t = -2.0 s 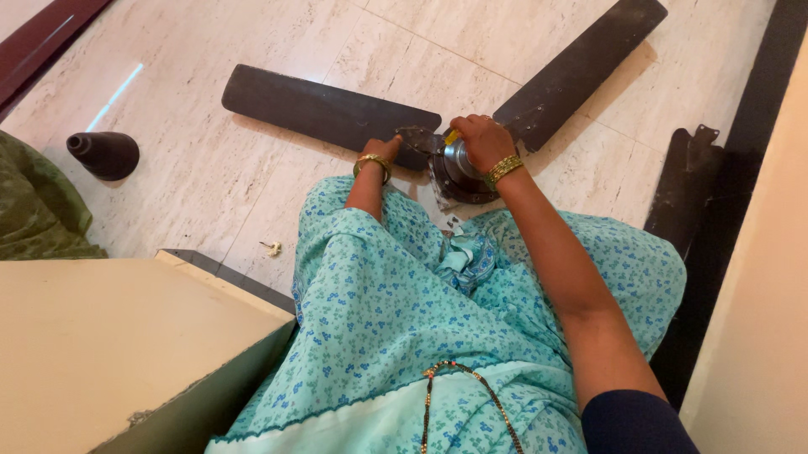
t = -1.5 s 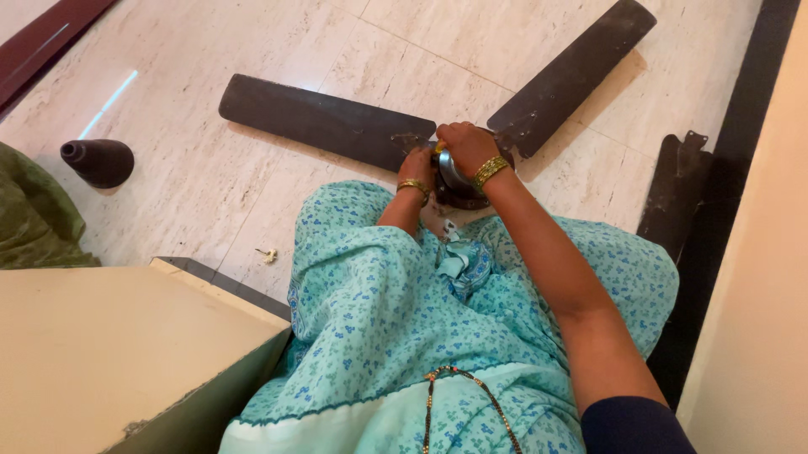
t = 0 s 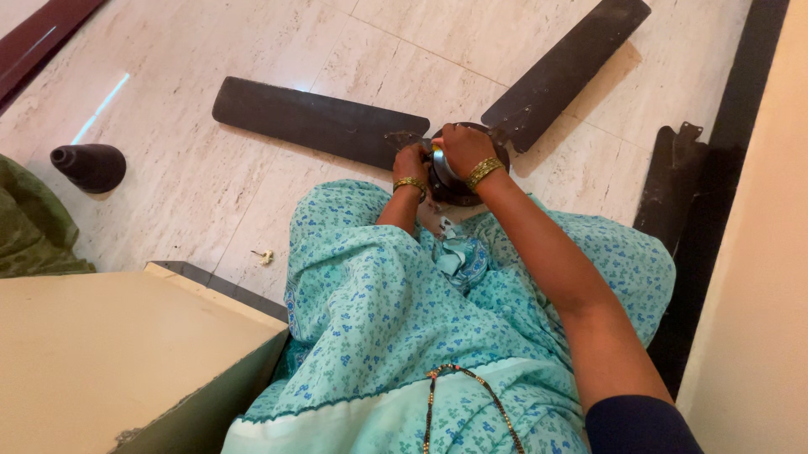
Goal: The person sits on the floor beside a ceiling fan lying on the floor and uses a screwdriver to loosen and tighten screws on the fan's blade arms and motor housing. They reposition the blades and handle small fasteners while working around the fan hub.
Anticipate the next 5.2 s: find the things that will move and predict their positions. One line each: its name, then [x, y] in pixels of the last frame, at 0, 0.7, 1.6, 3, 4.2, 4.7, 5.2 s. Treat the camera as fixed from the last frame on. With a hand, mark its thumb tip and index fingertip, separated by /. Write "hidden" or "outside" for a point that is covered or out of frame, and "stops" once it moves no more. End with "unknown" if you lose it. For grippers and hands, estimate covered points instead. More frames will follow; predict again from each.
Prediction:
right hand: [431, 138]/[448, 137] [453, 141]/[443, 131] [427, 143]/[432, 137] [428, 140]/[438, 130] [430, 140]/[427, 138] [427, 142]/[437, 141] [426, 147]/[431, 139]

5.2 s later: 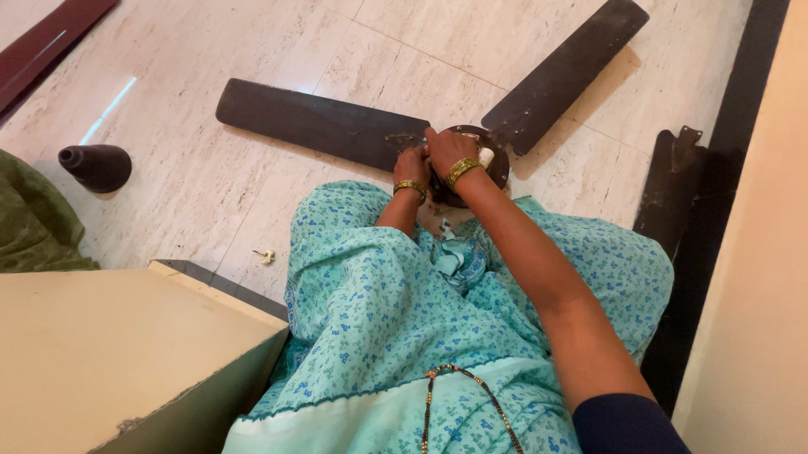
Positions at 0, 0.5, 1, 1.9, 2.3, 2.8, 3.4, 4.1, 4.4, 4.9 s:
right hand: [427, 148]/[432, 140] [425, 140]/[425, 133] [422, 134]/[439, 138] [415, 139]/[437, 135] [421, 139]/[434, 115] [419, 138]/[431, 130] [441, 133]/[443, 132] [441, 144]/[434, 144] [425, 144]/[440, 139] [432, 140]/[440, 127]

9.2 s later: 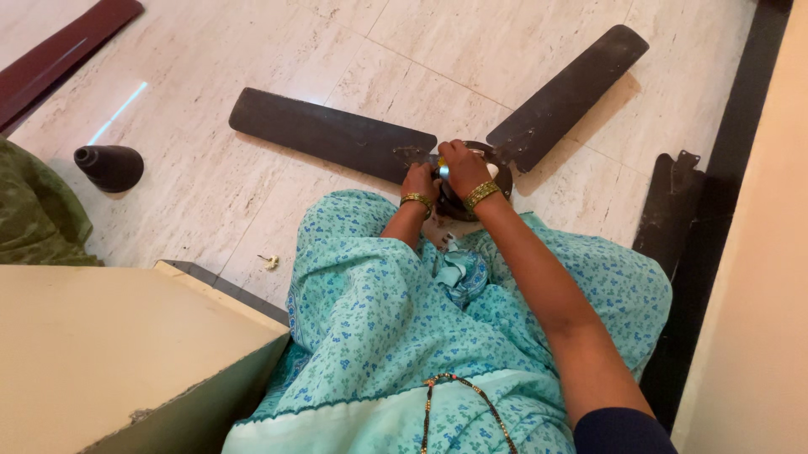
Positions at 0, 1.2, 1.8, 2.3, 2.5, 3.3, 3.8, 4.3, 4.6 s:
right hand: [448, 158]/[440, 148] [444, 163]/[439, 152] [436, 174]/[434, 156] [425, 162]/[438, 158] [426, 158]/[440, 158] [435, 152]/[445, 153] [433, 176]/[435, 149] stops

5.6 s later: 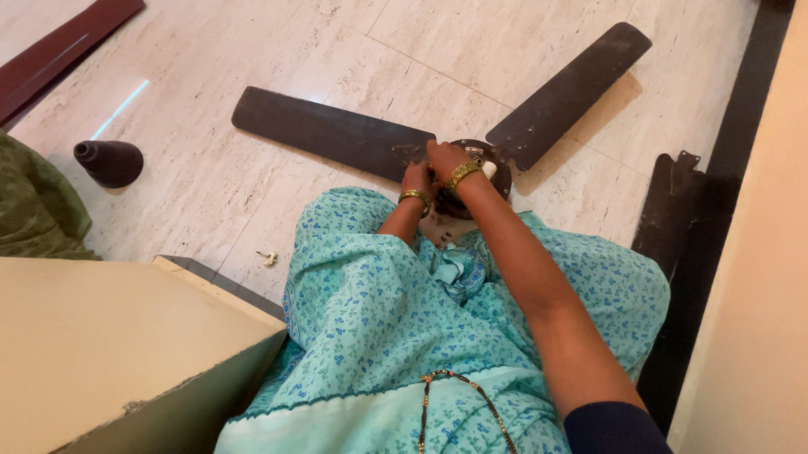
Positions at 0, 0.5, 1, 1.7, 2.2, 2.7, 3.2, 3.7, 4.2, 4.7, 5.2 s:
yellow-handled screwdriver: hidden hidden [433, 163] [440, 168] [442, 169] [440, 166] [680, 254] [519, 186] [554, 177] [530, 177] [519, 185]
left hand: [447, 182]/[437, 162] [452, 184]/[434, 163] [452, 184]/[435, 159] [451, 185]/[434, 160] [451, 185]/[434, 162] [451, 189]/[426, 153] [456, 192]/[433, 204] [464, 205]/[452, 194] [457, 233]/[457, 226] [453, 212]/[455, 214] [457, 206]/[456, 211]
right hand: [429, 165]/[433, 147] [436, 175]/[437, 148] [429, 157]/[441, 148] [439, 167]/[438, 160] [439, 163]/[440, 161] [434, 160]/[445, 163] [684, 232]/[649, 198] [542, 204]/[524, 192] [566, 188]/[557, 181] [542, 181]/[531, 178] [529, 181]/[513, 185]

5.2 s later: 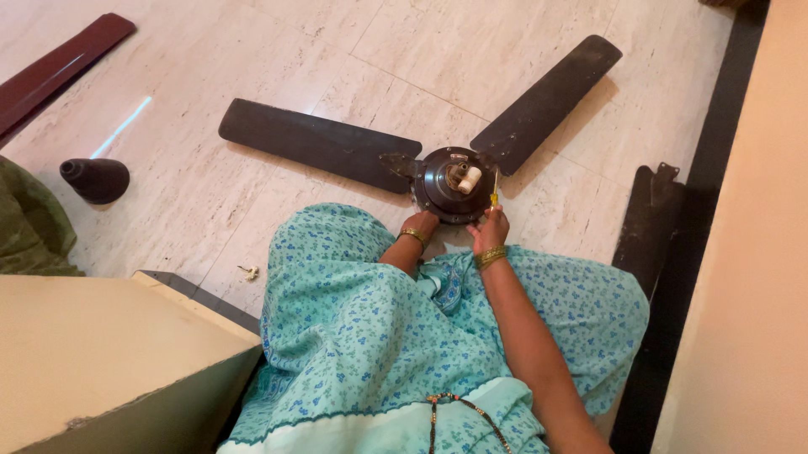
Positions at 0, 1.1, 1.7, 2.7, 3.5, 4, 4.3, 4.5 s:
yellow-handled screwdriver: [495, 197] [635, 182] [640, 208] [593, 200] [605, 207] [595, 202] [587, 203] [582, 202]
detached dark brown fan blade: [644, 240] [644, 240] [656, 248] [599, 230] [597, 225] [589, 220] [583, 219] [582, 220]
left hand: [436, 218]/[435, 223] [433, 219]/[434, 215] [422, 231]/[422, 222] [421, 227]/[421, 224] [454, 188]/[457, 204] [450, 188]/[429, 210] [454, 186]/[451, 196] [454, 185]/[446, 193]
right hand: [504, 193]/[489, 197] [621, 160]/[607, 164] [604, 201]/[651, 208] [560, 205]/[623, 192] [565, 209]/[632, 200] [562, 211]/[615, 188] [553, 217]/[603, 185] [552, 222]/[597, 183]

